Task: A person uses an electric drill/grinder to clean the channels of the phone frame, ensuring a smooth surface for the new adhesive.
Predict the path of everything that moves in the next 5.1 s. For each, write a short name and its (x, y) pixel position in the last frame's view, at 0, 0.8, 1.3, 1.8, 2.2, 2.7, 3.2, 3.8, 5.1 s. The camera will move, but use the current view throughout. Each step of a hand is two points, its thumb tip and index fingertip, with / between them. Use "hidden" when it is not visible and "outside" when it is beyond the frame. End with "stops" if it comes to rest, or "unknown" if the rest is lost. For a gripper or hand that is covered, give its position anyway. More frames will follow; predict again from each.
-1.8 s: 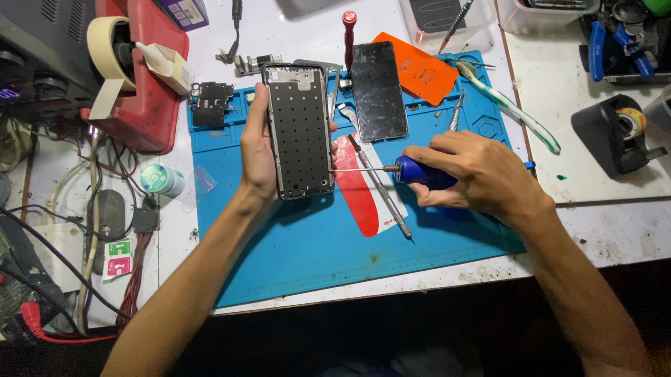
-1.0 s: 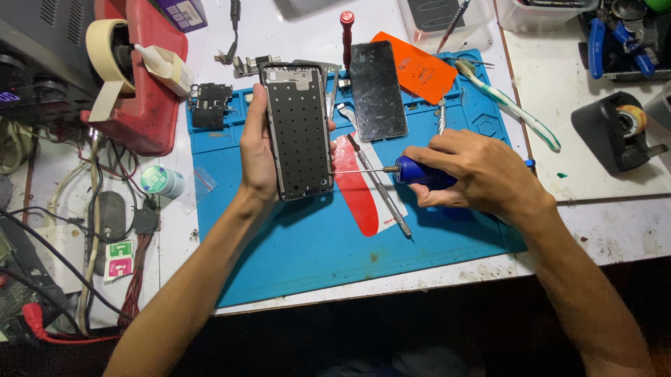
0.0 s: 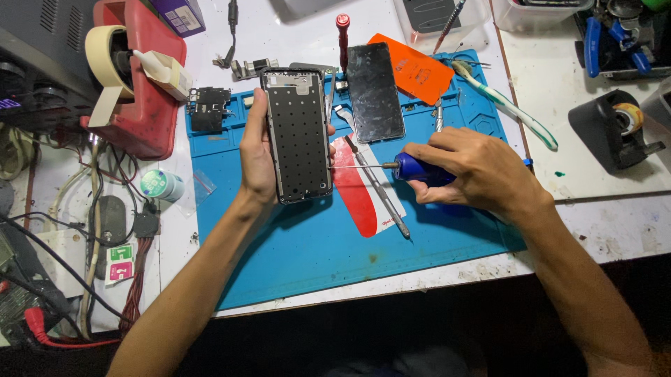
black phone frame: (298, 136) (290, 132) (293, 133) (294, 136) (298, 138) (315, 148) (313, 168) (297, 163) (287, 155)
blue electric rotary tool: (421, 170) (421, 177) (423, 170) (422, 169) (427, 158) (482, 112) (470, 130) (479, 134) (479, 134)
silver metal scraper knife: (379, 190) (379, 190) (379, 190) (379, 190) (379, 190) (379, 190) (379, 190) (386, 202) (367, 223)
left hand: (261, 93)/(322, 105) (247, 91)/(311, 97) (252, 90)/(316, 100) (254, 95)/(312, 106) (258, 99)/(317, 108) (322, 132)/(319, 117) (313, 144)/(303, 109) (287, 135)/(274, 97) (279, 127)/(265, 95)
right hand: (414, 185)/(408, 152) (414, 196)/(407, 159) (414, 188)/(410, 152) (408, 188)/(410, 155) (411, 175)/(415, 143) (454, 119)/(492, 87) (462, 97)/(478, 89) (384, 204)/(367, 202) (349, 201)/(338, 193)

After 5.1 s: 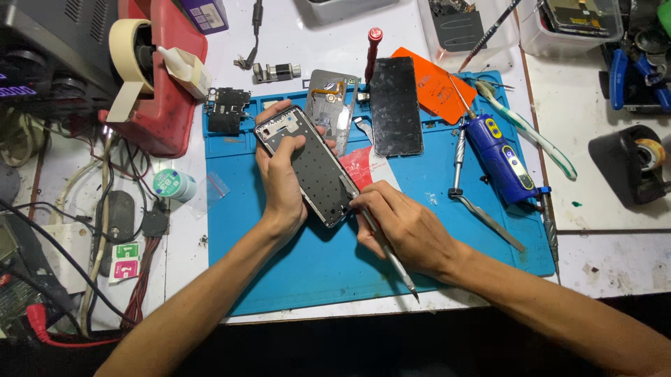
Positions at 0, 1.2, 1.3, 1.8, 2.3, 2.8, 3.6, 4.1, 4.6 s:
black phone frame: (307, 165) (307, 165) (307, 165) (310, 168) (309, 169) (317, 177) stops
silver metal scraper knife: (382, 240) (387, 239) (387, 238) (396, 246) (393, 240) (394, 236) (396, 235) (396, 229) (399, 225)
left hand: (302, 137)/(290, 103) (300, 138)/(288, 102) (301, 138)/(289, 103) (302, 142)/(291, 106) (305, 142)/(292, 105) (310, 149)/(299, 117) (314, 151)/(304, 118) (315, 153)/(310, 113) (312, 151)/(308, 113)
right hand: (365, 216)/(356, 207) (365, 212)/(364, 208) (364, 213)/(363, 209) (369, 212)/(368, 210) (365, 211)/(366, 208) (369, 203)/(370, 205) (369, 204)/(375, 207) (369, 204)/(375, 201) (368, 198)/(373, 202)

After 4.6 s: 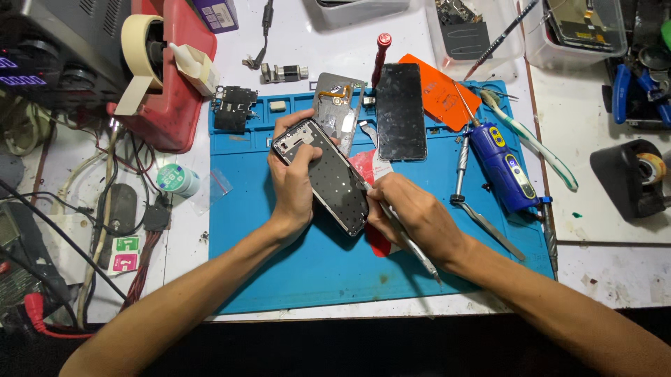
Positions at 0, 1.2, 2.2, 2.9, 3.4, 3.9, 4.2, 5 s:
silver metal scraper knife: (399, 227) (399, 228) (396, 232) (404, 238) (403, 236) (401, 232) (398, 228) (408, 239)
right hand: (370, 199)/(375, 203) (371, 200)/(377, 202) (373, 196)/(376, 211) (372, 199)/(384, 214) (371, 200)/(383, 209) (370, 196)/(380, 206) (366, 197)/(376, 207) (372, 206)/(383, 216)

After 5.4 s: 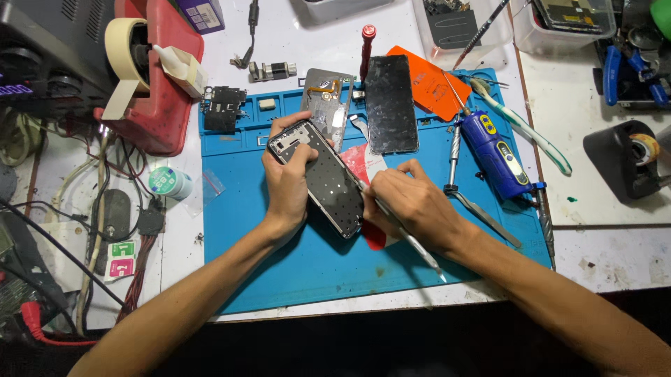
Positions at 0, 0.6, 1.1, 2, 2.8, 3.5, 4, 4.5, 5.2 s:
right hand: (365, 195)/(377, 204) (367, 198)/(381, 211) (364, 189)/(368, 192) (368, 208)/(377, 203) (368, 201)/(374, 192) (370, 202)/(369, 193) stops

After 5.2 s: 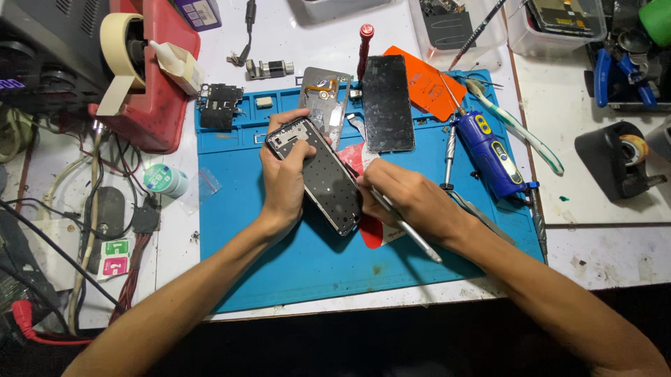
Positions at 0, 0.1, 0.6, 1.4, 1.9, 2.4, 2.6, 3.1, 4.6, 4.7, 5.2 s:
black phone frame: (315, 175) (317, 175) (317, 176) (310, 169) (313, 170) (315, 174) (316, 174) (319, 178) (335, 192) stops
silver metal scraper knife: (398, 218) (409, 226) (400, 216) (401, 228) (401, 227) (393, 217) (401, 227) (395, 214) (404, 221) (409, 229) (404, 225)
left hand: (309, 147)/(306, 111) (309, 148)/(308, 111) (309, 149)/(310, 112) (302, 142)/(294, 106) (302, 144)/(295, 108) (308, 149)/(302, 113) (307, 149)/(301, 113) (312, 151)/(308, 114) (325, 162)/(322, 132) stops
right hand: (365, 195)/(366, 192) (370, 200)/(371, 199) (363, 190)/(368, 191) (365, 201)/(370, 197) (363, 199)/(370, 198) (359, 189)/(368, 194) (360, 203)/(373, 202) (361, 184)/(366, 188) (362, 184)/(375, 193) (364, 189)/(376, 197) (368, 181)/(374, 192)

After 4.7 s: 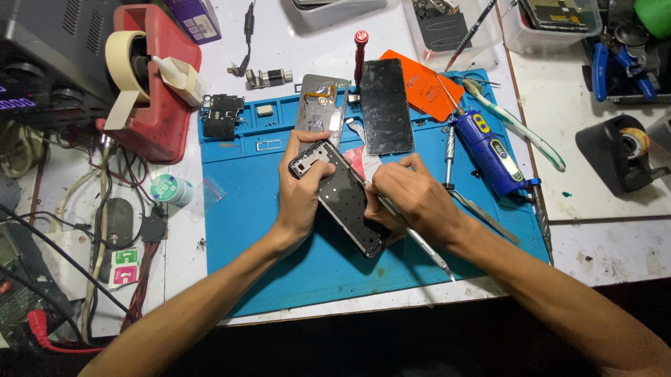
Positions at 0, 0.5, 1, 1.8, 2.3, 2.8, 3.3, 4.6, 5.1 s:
black phone frame: (337, 198) (338, 195) (340, 199) (329, 185) (329, 186) (327, 183) (328, 184) (335, 185) (330, 182)
silver metal scraper knife: (410, 230) (404, 226) (400, 214) (420, 229) (415, 218) (424, 222) (422, 215) (416, 222) (414, 222)
left hand: (326, 167)/(324, 138) (325, 165)/(323, 136) (327, 168)/(328, 137) (315, 155)/(309, 125) (318, 156)/(313, 126) (316, 154)/(310, 125) (314, 154)/(309, 127) (319, 159)/(314, 133) (317, 155)/(309, 127)
right hand: (365, 192)/(376, 200) (368, 184)/(374, 195) (363, 179)/(367, 188) (376, 197)/(377, 191) (370, 195)/(372, 190) (376, 193)/(383, 193) (382, 188)/(382, 190) (375, 194)/(384, 197) (370, 192)/(382, 196)

